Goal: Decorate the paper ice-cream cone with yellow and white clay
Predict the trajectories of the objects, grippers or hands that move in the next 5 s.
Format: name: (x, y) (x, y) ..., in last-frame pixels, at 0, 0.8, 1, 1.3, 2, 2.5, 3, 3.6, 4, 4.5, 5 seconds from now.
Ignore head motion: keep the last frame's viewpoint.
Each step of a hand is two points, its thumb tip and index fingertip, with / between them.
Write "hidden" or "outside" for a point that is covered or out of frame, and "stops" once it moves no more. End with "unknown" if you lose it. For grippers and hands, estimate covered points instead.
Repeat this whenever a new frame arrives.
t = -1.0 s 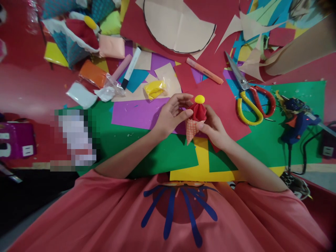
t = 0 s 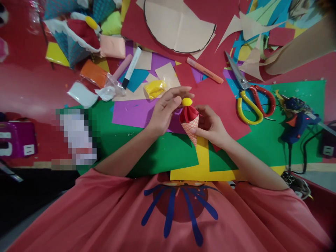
paper ice-cream cone with red and yellow top: (190, 121) (189, 123) (190, 123) (194, 116) (193, 110) (194, 116) (195, 113) (195, 117) (194, 115) (198, 113) (198, 103)
left hand: (182, 97)/(189, 90) (181, 98)/(189, 98) (186, 103)/(189, 102) (183, 99)/(191, 91) (194, 109)/(195, 102) (200, 110)/(196, 109) (195, 104)/(198, 115) (195, 98)/(203, 124) (191, 97)/(202, 120) (194, 101)/(199, 111) (194, 113)/(189, 96)
right hand: (187, 131)/(190, 112) (187, 133)/(188, 114) (187, 132)/(189, 114) (191, 124)/(196, 106) (198, 117)/(204, 96) (213, 106)/(210, 97) (220, 104)/(214, 94) (218, 105)/(215, 95) (221, 104)/(215, 90) (199, 122)/(196, 101) (200, 110)/(203, 95)

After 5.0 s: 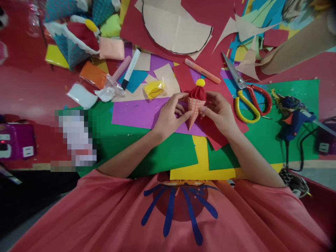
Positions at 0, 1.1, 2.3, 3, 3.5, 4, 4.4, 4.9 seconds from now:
paper ice-cream cone with red and yellow top: (196, 102) (198, 90) stops
opened clear packet of white clay: (109, 92) (109, 91) (194, 111) (194, 104) (195, 104) (191, 105) (190, 106) (192, 100)
left hand: (192, 112)/(187, 96) (119, 95)/(113, 94) (191, 117)/(187, 111) (187, 107)/(187, 99) (185, 104)/(182, 102) (190, 108)/(189, 100) (192, 109)/(188, 102) (186, 105)/(182, 91)
right hand: (198, 109)/(202, 95) (205, 112)/(200, 125) (210, 103)/(211, 103) (207, 103)/(208, 108) (212, 102)/(213, 109) (204, 111)/(207, 115) (203, 114)/(204, 118) (209, 109)/(210, 113)

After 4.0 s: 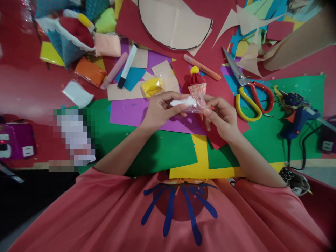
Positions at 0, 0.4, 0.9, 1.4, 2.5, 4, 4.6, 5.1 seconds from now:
small piece of white clay: hidden hidden hidden hidden hidden hidden (211, 110) (230, 95)
left hand: (189, 106)/(188, 98) (190, 108)/(187, 100) (184, 103)/(181, 89) (181, 96)/(174, 99) (187, 104)/(179, 100) (186, 106)/(179, 102) (187, 104)/(180, 101) (182, 99)/(176, 97)
right hand: (203, 110)/(206, 114) (202, 113)/(204, 116) (208, 107)/(210, 111) (206, 108)/(207, 110) (195, 116)/(192, 102) (209, 106)/(203, 103) (199, 114)/(198, 106) (235, 87)/(232, 91)

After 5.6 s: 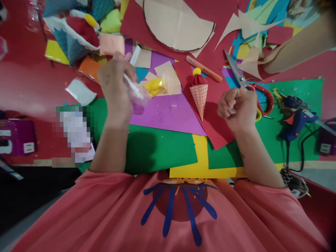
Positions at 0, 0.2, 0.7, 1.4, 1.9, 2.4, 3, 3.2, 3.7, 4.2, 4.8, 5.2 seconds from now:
opened clear packet of white clay: (136, 92) (125, 96) (127, 83) stops
small piece of white clay: hidden hidden hidden (192, 106) (194, 115) (194, 112) (195, 113) (197, 107) (193, 114) (197, 111) (198, 113) (199, 115)
left hand: (149, 67)/(150, 70) (137, 60)/(134, 66) (186, 108)/(189, 106) (194, 114)/(199, 101) (195, 113)/(197, 116) (195, 119)/(197, 109) (195, 117)/(196, 112) (196, 118)/(199, 105) (197, 118)/(197, 114) (195, 114)/(194, 110) (194, 118)/(196, 111) (194, 120)/(195, 113)
right hand: (235, 86)/(232, 105) (236, 80)/(229, 111) (227, 82)/(227, 113) (209, 108)/(196, 95) (195, 120)/(190, 110) (196, 122)/(193, 106) (198, 117)/(195, 114) (199, 115)/(196, 107) (197, 119)/(192, 112) (195, 120)/(196, 103) (196, 119)/(194, 108) (197, 118)/(195, 114)

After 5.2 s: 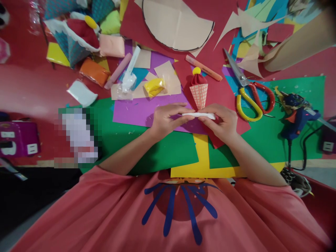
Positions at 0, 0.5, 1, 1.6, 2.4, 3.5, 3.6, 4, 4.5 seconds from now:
right hand: (198, 117)/(195, 114) (198, 117)/(196, 110) (197, 117)/(195, 105) (198, 115)/(196, 111) (199, 113)/(195, 110) (196, 117)/(196, 112) stops

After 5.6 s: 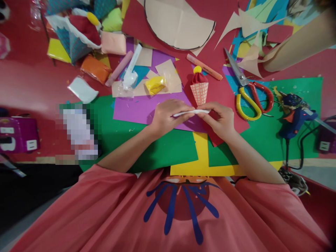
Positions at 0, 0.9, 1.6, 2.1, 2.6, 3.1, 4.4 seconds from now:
left hand: (194, 115)/(194, 113) (194, 115)/(194, 110) (194, 115)/(195, 108) (196, 115)/(194, 109) (196, 117)/(197, 106) (195, 116)/(194, 109) (194, 114)/(194, 112)

